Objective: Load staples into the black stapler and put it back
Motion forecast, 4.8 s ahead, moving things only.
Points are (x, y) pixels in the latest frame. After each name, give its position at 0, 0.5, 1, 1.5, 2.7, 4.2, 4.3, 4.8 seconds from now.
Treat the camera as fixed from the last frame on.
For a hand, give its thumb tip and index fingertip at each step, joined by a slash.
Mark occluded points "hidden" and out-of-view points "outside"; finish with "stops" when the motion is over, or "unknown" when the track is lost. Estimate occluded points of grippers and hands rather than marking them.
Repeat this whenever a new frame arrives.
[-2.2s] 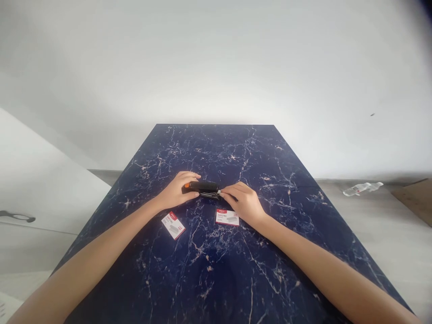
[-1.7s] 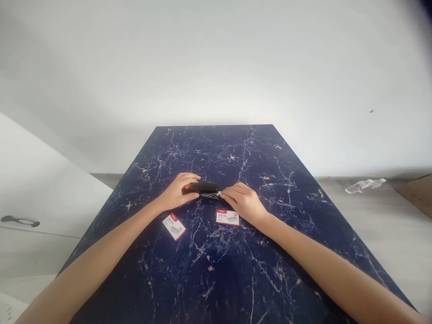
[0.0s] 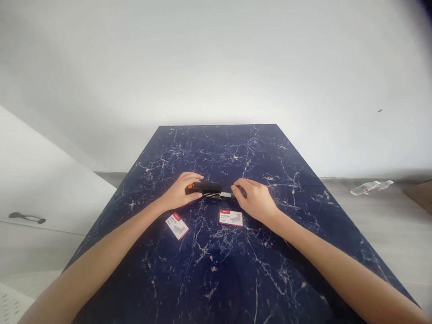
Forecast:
black stapler with orange button: (205, 190) (204, 189) (220, 203) (221, 203) (223, 207) (221, 203) (221, 204) (225, 202)
red and white staple box: (177, 225) (177, 225) (177, 225) (177, 225) (209, 216) hidden hidden hidden
red and white staple box: (231, 218) (231, 218) (231, 218) (231, 218) (252, 265) (207, 214) (209, 216) (213, 217)
small white box with a printed picture: hidden hidden (191, 183) (210, 203) (209, 191) (209, 192) (210, 193) (213, 195)
left hand: (201, 194)/(204, 182) (206, 197)/(207, 184) (211, 216)/(218, 211) (210, 207)/(214, 194) (212, 224)/(206, 218) (203, 231)/(213, 189) (204, 231)/(213, 189) (208, 237)/(217, 191)
right hand: (234, 188)/(234, 192) (210, 220)/(215, 218) (227, 196)/(225, 198) (226, 201)/(223, 183) (263, 281)/(230, 245) (222, 219)/(221, 199) (220, 220)/(220, 199) (224, 219)/(224, 195)

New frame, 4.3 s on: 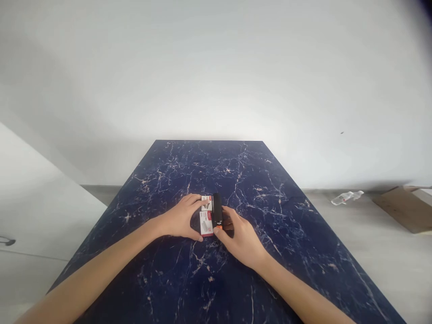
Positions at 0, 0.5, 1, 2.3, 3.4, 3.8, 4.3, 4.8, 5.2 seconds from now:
black stapler with orange button: (217, 212) (221, 211) (221, 212) (270, 185) (298, 184) stops
red and white staple box: (207, 223) (210, 224) (210, 224) (261, 194) (290, 194) stops
small white box with a printed picture: (207, 202) (210, 204) (210, 204) (258, 181) (281, 181) stops
left hand: (201, 240)/(210, 199) (205, 245)/(213, 201) (205, 243)/(213, 202) (267, 208)/(260, 176) (221, 212)/(207, 218) (211, 205)/(200, 212) stops
right hand: (217, 228)/(217, 208) (220, 227)/(220, 205) (220, 226)/(219, 204) (272, 194)/(271, 184) (245, 200)/(247, 206) (217, 207)/(226, 212) stops

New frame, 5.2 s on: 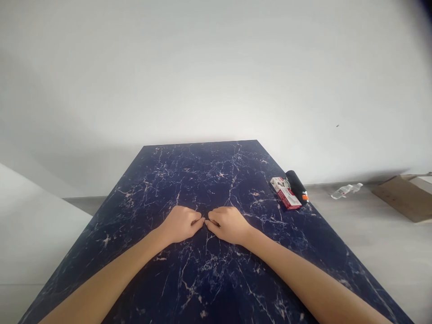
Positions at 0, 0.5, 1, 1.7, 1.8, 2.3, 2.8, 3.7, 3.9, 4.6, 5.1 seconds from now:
black stapler with orange button: (297, 186) (297, 186) (297, 186) (297, 186) (297, 186) (291, 188) (239, 192) (142, 200) (139, 200) (133, 202) (130, 204)
red and white staple box: (290, 198) (290, 198) (290, 198) (290, 198) (289, 199) (285, 201) (176, 219) (140, 228) stops
small white box with a printed picture: (279, 184) (279, 184) (279, 184) (279, 184) (278, 185) (272, 187) (171, 198) (134, 195) stops
left hand: (202, 219)/(190, 228) (202, 219)/(190, 227) (202, 219)/(190, 228) (203, 219)/(189, 228) (203, 219)/(189, 227) (201, 216)/(191, 226) (153, 205)/(146, 189) (135, 211)/(135, 199) (133, 208)/(132, 202) (130, 221)/(130, 199) (102, 203)/(101, 200)
right hand: (209, 221)/(220, 226) (209, 222)/(219, 226) (209, 222)/(219, 227) (238, 186)/(240, 191) (256, 172)/(259, 172) (276, 183)/(281, 166) (174, 196)/(175, 179) (160, 181)/(155, 186) (168, 182)/(160, 182) (179, 180)/(173, 179) (150, 201)/(150, 198)

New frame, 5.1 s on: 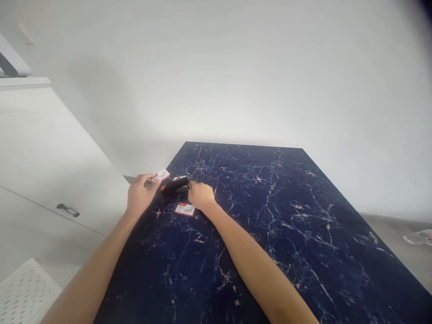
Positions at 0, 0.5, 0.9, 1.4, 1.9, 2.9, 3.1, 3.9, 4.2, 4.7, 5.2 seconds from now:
red and white staple box: (161, 176) (162, 180) (162, 183) (164, 188) hidden hidden hidden hidden hidden hidden hidden
red and white staple box: (185, 210) (185, 210) (187, 194) stops
left hand: (159, 182)/(158, 179) (181, 207)/(184, 195) (188, 198)/(186, 186) (188, 205)/(178, 216) (261, 315)/(241, 303) (258, 242)/(261, 216) (257, 239)/(262, 214) (253, 230)/(258, 214) (252, 221)/(256, 216) (248, 224)/(254, 225) (250, 229)/(243, 237)
right hand: (192, 188)/(191, 186) (201, 179)/(193, 177) (198, 180)/(193, 177) (198, 190)/(198, 197) (249, 270)/(272, 290) (250, 253)/(249, 219) (249, 250)/(248, 218) (250, 234)/(247, 213) (251, 226)/(247, 212) (258, 222)/(251, 221) (258, 224)/(260, 234)

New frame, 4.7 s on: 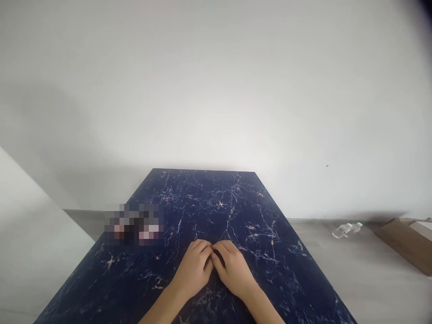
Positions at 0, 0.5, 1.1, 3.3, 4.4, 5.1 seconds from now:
black stapler with orange button: (131, 227) (131, 227) (131, 227) (143, 219) (164, 230) (185, 252)
red and white staple box: (149, 233) (149, 233) (149, 233) (149, 233) (157, 249) (162, 268)
small white box with a printed picture: hidden hidden hidden hidden (160, 206) (187, 230)
left hand: (209, 258)/(214, 257) (211, 263)/(203, 275) (210, 266)/(203, 276) (134, 215)/(139, 212) (146, 206)/(151, 200) (184, 212)/(191, 222)
right hand: (216, 255)/(211, 254) (218, 256)/(219, 267) (218, 258)/(219, 269) (217, 265)/(233, 278) (208, 264)/(224, 276) (214, 253)/(220, 263)

